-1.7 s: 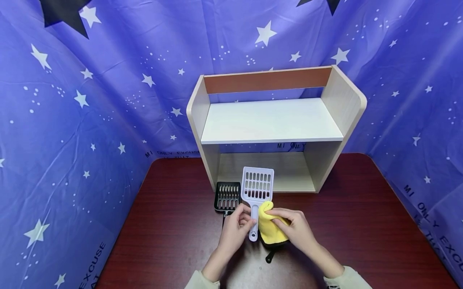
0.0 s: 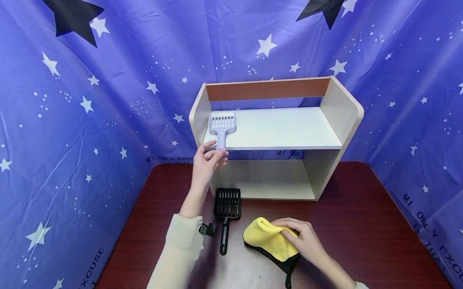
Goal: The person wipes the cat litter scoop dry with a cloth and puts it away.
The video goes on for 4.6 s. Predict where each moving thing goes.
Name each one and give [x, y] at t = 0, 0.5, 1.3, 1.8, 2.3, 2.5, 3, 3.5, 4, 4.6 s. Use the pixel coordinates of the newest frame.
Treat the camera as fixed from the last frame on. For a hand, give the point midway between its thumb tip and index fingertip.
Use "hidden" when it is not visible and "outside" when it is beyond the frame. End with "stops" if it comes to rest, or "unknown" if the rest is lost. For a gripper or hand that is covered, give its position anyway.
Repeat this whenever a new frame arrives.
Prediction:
black litter scoop: [227, 214] [227, 214] [227, 214] [226, 214] [230, 210] [233, 208] [251, 208] [259, 221] [265, 223] [266, 221]
yellow and black cloth: [272, 242] [276, 240] [281, 239] [281, 239] [284, 239] [285, 240] [283, 230] [282, 227] [283, 230] [287, 228]
left hand: [223, 145] [217, 163] [222, 222] [228, 233] [225, 226] [227, 223] [242, 225] [254, 233] [260, 236] [259, 236]
right hand: [280, 229] [285, 228] [289, 226] [289, 225] [290, 227] [288, 230] [286, 219] [289, 211] [289, 211] [297, 211]

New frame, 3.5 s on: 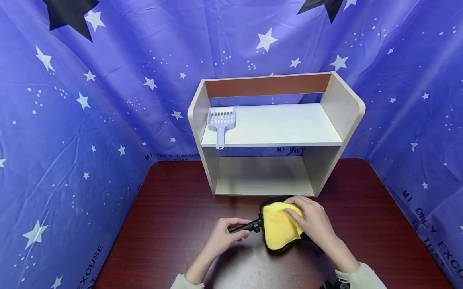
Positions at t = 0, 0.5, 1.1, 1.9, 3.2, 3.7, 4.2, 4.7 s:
yellow and black cloth: [282, 224] [283, 227] [286, 225] [294, 220] [283, 221] [284, 220] [284, 220] [288, 219]
right hand: [289, 208] [288, 209] [297, 208] [305, 205] [288, 207] [285, 208] [290, 205] [298, 202]

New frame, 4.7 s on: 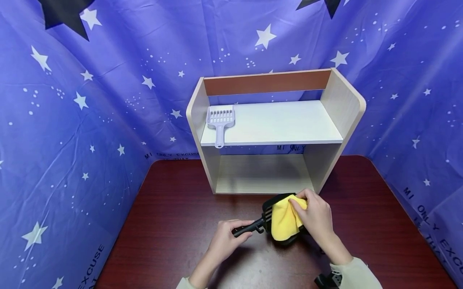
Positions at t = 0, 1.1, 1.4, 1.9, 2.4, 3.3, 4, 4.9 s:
black litter scoop: [266, 219] [263, 219] [265, 221] [266, 221] [263, 220] [264, 225] [263, 229] [252, 216]
yellow and black cloth: [289, 218] [283, 216] [280, 219] [284, 220] [290, 218] [287, 206] [274, 219] [294, 219]
left hand: [257, 230] [253, 229] [257, 230] [257, 231] [252, 231] [245, 234] [245, 235] [231, 224]
right hand: [299, 201] [292, 204] [285, 204] [289, 202] [300, 200] [300, 199] [276, 217] [295, 208]

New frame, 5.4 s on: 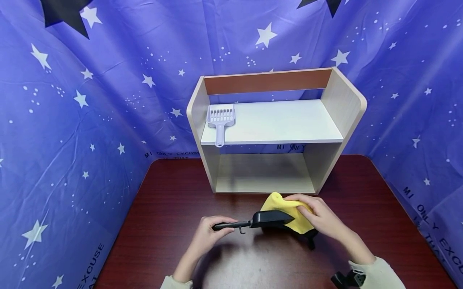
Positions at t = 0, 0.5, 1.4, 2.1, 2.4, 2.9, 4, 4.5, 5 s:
black litter scoop: [259, 221] [263, 225] [254, 216] [249, 212] [254, 216] [260, 221] [253, 216] [249, 212] [244, 203]
yellow and black cloth: [292, 214] [275, 213] [290, 216] [295, 210] [290, 202] [272, 204] [276, 204] [284, 207] [288, 213]
left hand: [239, 227] [244, 230] [235, 223] [230, 220] [235, 223] [242, 225] [234, 222] [231, 220] [225, 215]
right hand: [293, 204] [279, 210] [291, 206] [300, 200] [298, 194] [279, 199] [287, 206] [292, 203] [298, 203]

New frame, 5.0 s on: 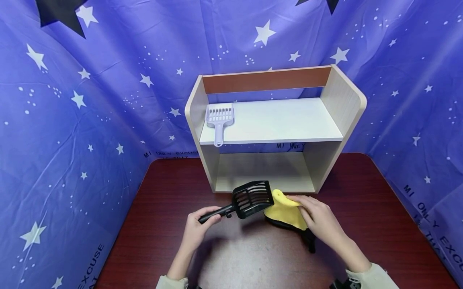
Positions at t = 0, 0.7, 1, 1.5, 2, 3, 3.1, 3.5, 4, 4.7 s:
black litter scoop: [244, 203] [249, 197] [252, 200] [251, 199] [250, 194] [252, 194] [250, 193] [249, 194] [255, 199] [250, 192]
yellow and black cloth: [288, 213] [284, 204] [284, 201] [281, 206] [277, 216] [269, 224] [271, 224] [277, 214] [285, 196] [275, 217]
left hand: [224, 215] [236, 216] [245, 221] [249, 219] [250, 214] [254, 216] [252, 215] [250, 216] [254, 221] [252, 213]
right hand: [298, 202] [293, 194] [291, 192] [285, 197] [278, 207] [269, 216] [271, 215] [284, 201] [291, 187] [278, 207]

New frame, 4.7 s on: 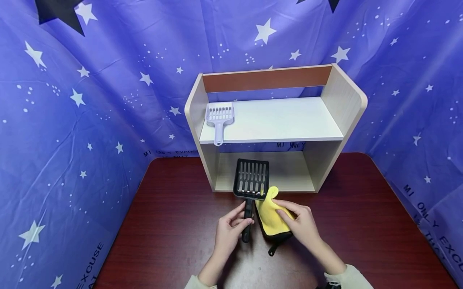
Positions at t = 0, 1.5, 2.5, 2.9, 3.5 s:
black litter scoop: [250, 191] [253, 159] [252, 124] [250, 121] [250, 120]
yellow and black cloth: [275, 217] [269, 230] [270, 231] [270, 231] [290, 218]
left hand: [252, 212] [254, 184] [254, 134] [254, 136] [248, 152]
right hand: [278, 206] [277, 220] [277, 221] [278, 220] [307, 205]

